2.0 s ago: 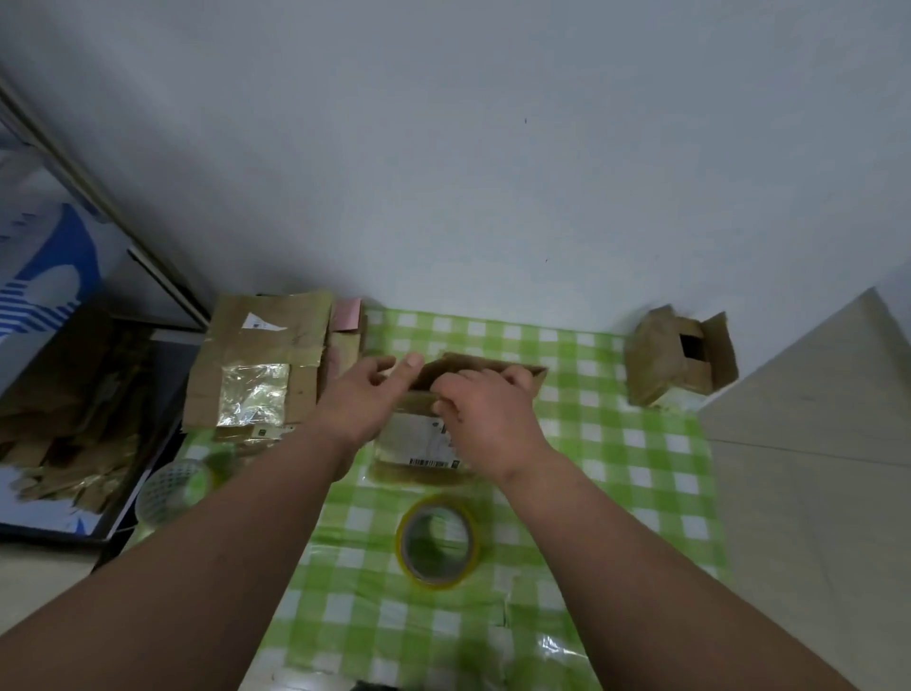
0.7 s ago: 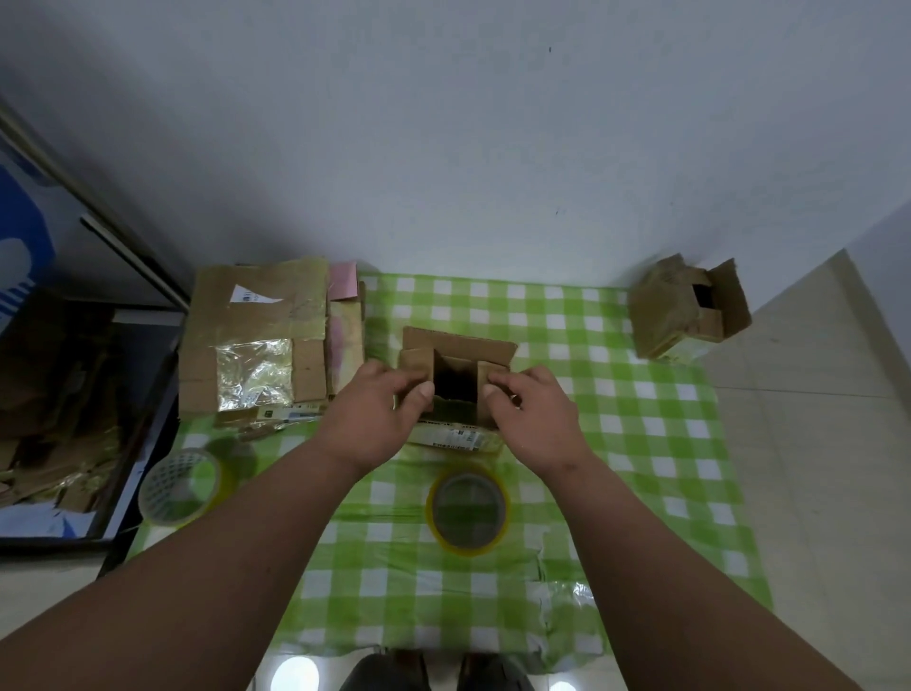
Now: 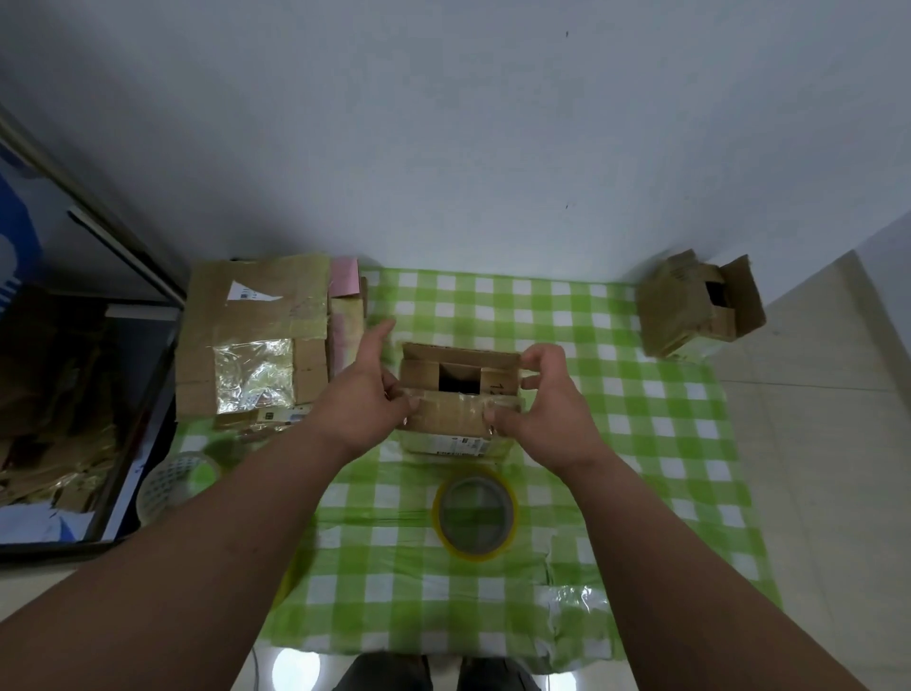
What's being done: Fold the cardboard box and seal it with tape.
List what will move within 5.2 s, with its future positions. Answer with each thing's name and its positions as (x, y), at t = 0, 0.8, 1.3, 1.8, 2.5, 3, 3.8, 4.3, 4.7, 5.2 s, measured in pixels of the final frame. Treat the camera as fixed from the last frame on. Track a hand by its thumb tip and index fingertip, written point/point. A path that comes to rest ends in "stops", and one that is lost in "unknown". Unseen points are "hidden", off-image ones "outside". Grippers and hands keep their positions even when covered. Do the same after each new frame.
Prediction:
yellow packing tape roll: (475, 513) (475, 513) (475, 513) (471, 514) (481, 531) (493, 524) (532, 491) (571, 419) (584, 379) (562, 384)
left hand: (414, 399)/(398, 324) (434, 419)/(416, 353) (435, 419)/(428, 367) (423, 419)/(408, 357) (418, 511)/(443, 497) (445, 506)/(450, 483) (447, 458)/(461, 477) (385, 364)/(396, 372) (360, 341)/(360, 348) (362, 364)/(374, 348)
right hand: (483, 412)/(517, 362) (483, 431)/(493, 378) (495, 435)/(505, 384) (461, 575)/(462, 525) (518, 553)/(510, 552) (531, 551)/(527, 556) (558, 508)/(591, 532) (573, 398)/(603, 413) (588, 336)/(600, 358) (532, 337)/(563, 362)

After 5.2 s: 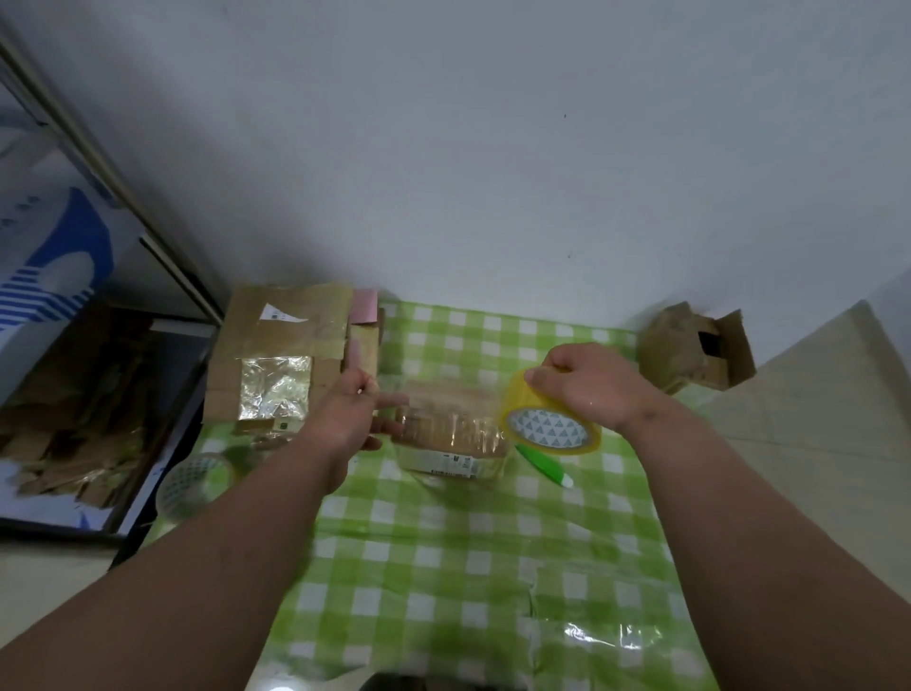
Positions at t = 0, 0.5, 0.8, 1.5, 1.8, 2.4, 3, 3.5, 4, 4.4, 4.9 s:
small cardboard box with white label: (453, 436) (453, 436) (453, 436) (460, 428) (474, 427) (485, 429) (500, 419) (525, 396) (487, 466) (454, 483) (453, 507)
yellow packing tape roll: (551, 413) (543, 414) (546, 417) (544, 417) (548, 416) (570, 445) (543, 450) (555, 452) (493, 558) (474, 568) (477, 614)
left hand: (372, 383)/(383, 369) (374, 402)/(380, 403) (390, 418)/(395, 421) (420, 403)/(396, 399) (442, 410)/(420, 375) (467, 416)/(420, 372) (511, 422)/(422, 370) (514, 392)/(474, 347) (482, 471)/(466, 410) (460, 508)/(451, 426) (458, 505)/(446, 449)
right hand: (524, 367)/(551, 392) (513, 371)/(542, 391) (518, 371)/(541, 391) (517, 368)/(530, 390) (548, 376)/(563, 409) (569, 411)/(563, 418) (540, 417)/(545, 435) (575, 450)/(566, 450) (495, 561)/(496, 553) (477, 588)/(473, 593) (479, 605)/(489, 638)

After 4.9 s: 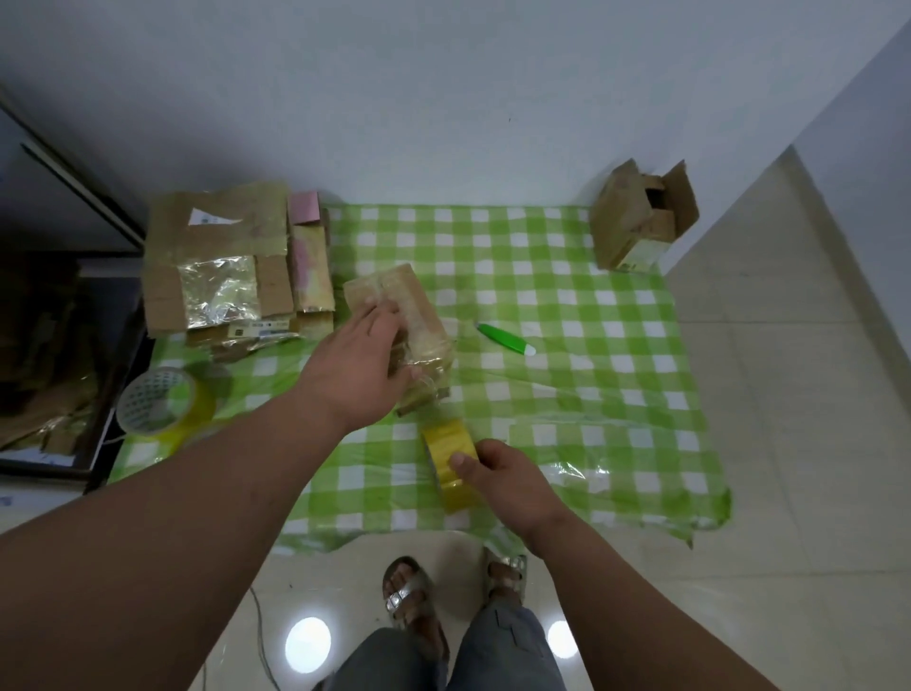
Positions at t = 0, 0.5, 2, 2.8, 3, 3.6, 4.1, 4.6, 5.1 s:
small cardboard box with white label: (403, 333) (423, 306) (447, 300) stops
yellow packing tape roll: (453, 466) (445, 441) (447, 455) (450, 463) (453, 459) (458, 453) (447, 451) stops
green utility knife: (505, 339) (505, 339) (488, 378) (446, 390) (440, 389) (441, 389) (490, 381) (508, 397) (531, 392)
left hand: (421, 370)/(403, 322) (427, 403)/(394, 320) (416, 423)/(396, 384) (412, 413)/(390, 381) (413, 410)/(393, 378) (417, 405)/(393, 366) (404, 406)/(388, 363) (411, 413)/(384, 364) (409, 403)/(354, 365)
right hand: (451, 452)/(465, 480) (495, 397)/(498, 408) (478, 391)/(484, 393) (437, 395)/(441, 390) (430, 391)/(435, 388) (432, 393)/(437, 387) (485, 384)/(488, 384) (518, 417)/(507, 392) (435, 402)/(442, 411)

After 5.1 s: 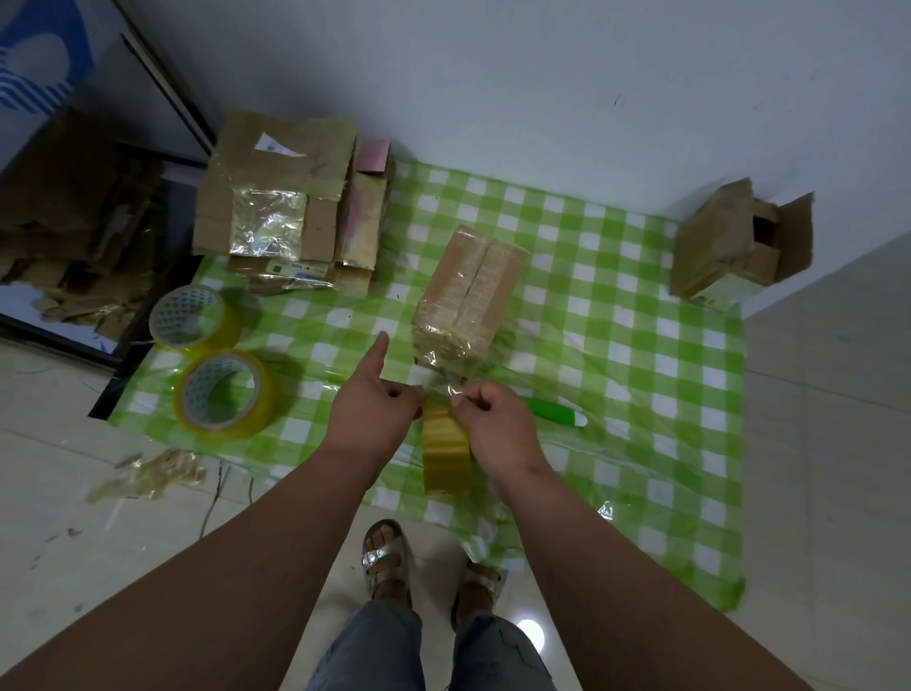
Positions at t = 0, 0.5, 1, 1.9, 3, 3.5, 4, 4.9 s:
yellow packing tape roll: (447, 446) (449, 445) (458, 466) (483, 473) (538, 465) (543, 459) (548, 425) (588, 359)
left hand: (419, 386)/(376, 332) (446, 353)/(457, 291) (444, 345)/(447, 285) (464, 355)/(444, 296) (523, 426)/(521, 418) (496, 413)/(483, 409) (440, 368)/(434, 381) (396, 311)/(387, 315)
right hand: (446, 393)/(449, 406) (454, 396)/(449, 401) (463, 415)/(468, 427) (475, 429)/(480, 438) (524, 414)/(510, 411) (532, 441)/(546, 397) (522, 405)/(561, 411) (567, 309)/(601, 338)

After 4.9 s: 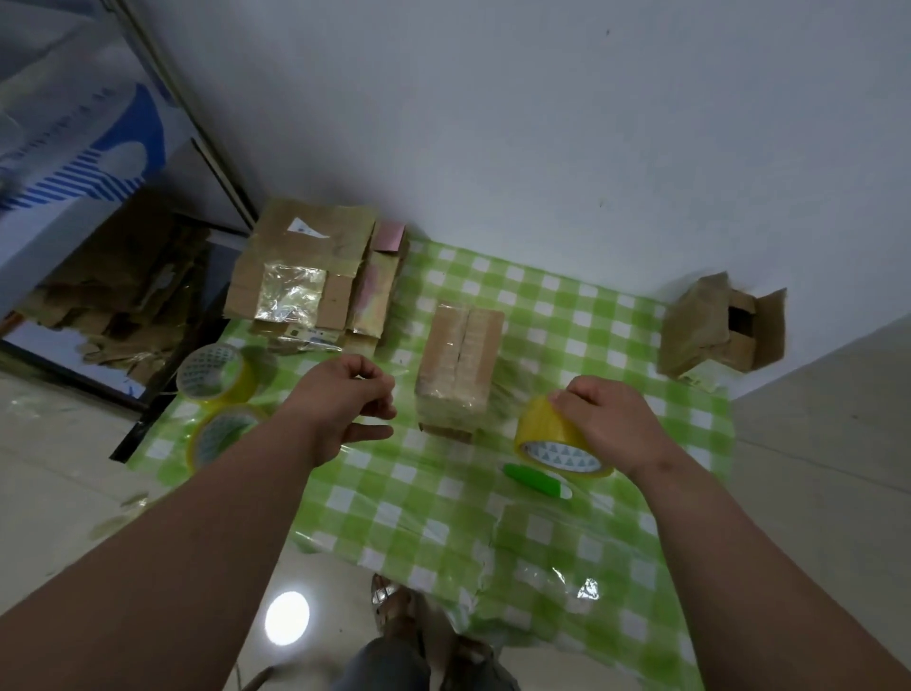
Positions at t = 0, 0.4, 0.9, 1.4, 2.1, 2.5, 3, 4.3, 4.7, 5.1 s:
small cardboard box with white label: (458, 369) (458, 369) (458, 369) (458, 369) (469, 366) (467, 366) (465, 361) (490, 358) (489, 364) (481, 367)
yellow packing tape roll: (564, 437) (563, 434) (524, 425) (505, 433) (510, 423) (510, 421) (501, 423) (436, 443) (434, 472) (429, 472)
left hand: (393, 381)/(384, 386) (403, 374)/(392, 382) (416, 386)/(408, 396) (405, 378)/(413, 379) (432, 400)/(432, 381) (417, 403)/(425, 370) (442, 402)/(433, 375) (449, 392)/(458, 321) (445, 393)/(459, 322) (435, 397)/(421, 342)
right hand: (546, 389)/(576, 418) (531, 382)/(568, 415) (501, 397)/(531, 418) (494, 401)/(502, 404) (472, 423)/(505, 414) (477, 423)/(498, 419) (458, 408)/(496, 419) (441, 458)/(436, 455) (447, 463)/(442, 482) (440, 464)/(440, 484)

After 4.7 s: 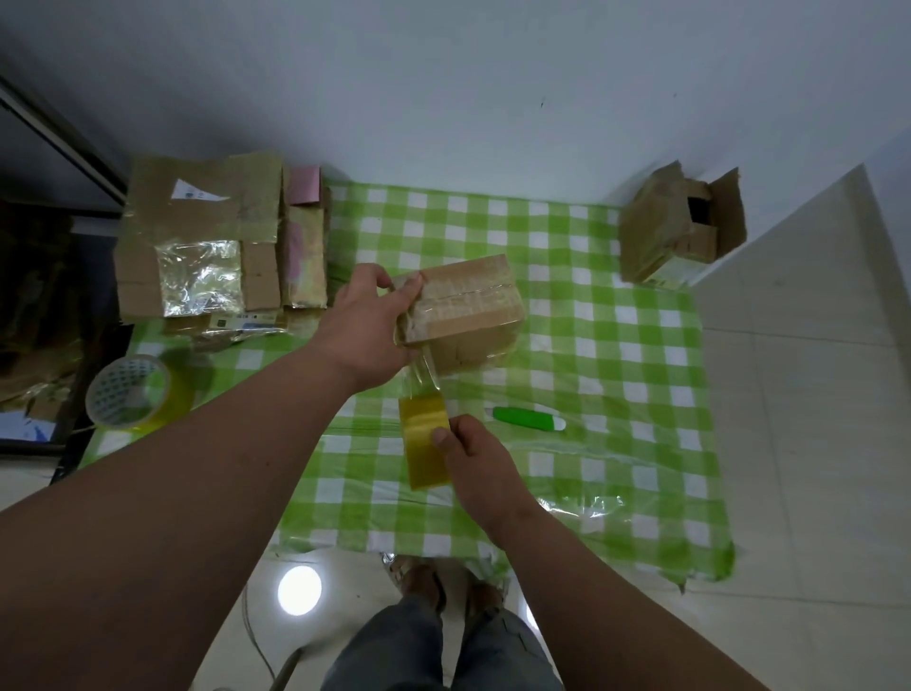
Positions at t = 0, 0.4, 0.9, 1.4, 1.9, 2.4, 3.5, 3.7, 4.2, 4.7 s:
yellow packing tape roll: (426, 440) (420, 441) (419, 446) (418, 447) (420, 449) (419, 448) (408, 443) (405, 443) (407, 446) (412, 456)
green utility knife: (528, 419) (528, 419) (517, 417) (519, 423) (484, 395) (422, 397) (415, 380) (430, 382) (422, 378) (445, 376)
left hand: (417, 353)/(414, 270) (407, 361)/(376, 303) (409, 408)/(404, 399) (405, 401)/(406, 397) (409, 402)/(407, 397) (410, 400)/(408, 396) (409, 392)/(401, 392) (407, 394)/(397, 394) (401, 391)/(387, 393) (417, 395)/(399, 400)
right hand: (437, 427)/(437, 447) (430, 431)/(434, 450) (513, 420)/(510, 398) (541, 428)/(529, 414) (489, 404)/(487, 402) (435, 403)/(426, 392) (423, 378)/(426, 381) (433, 376)/(437, 379) (428, 373)/(434, 373) (451, 374)/(455, 378)

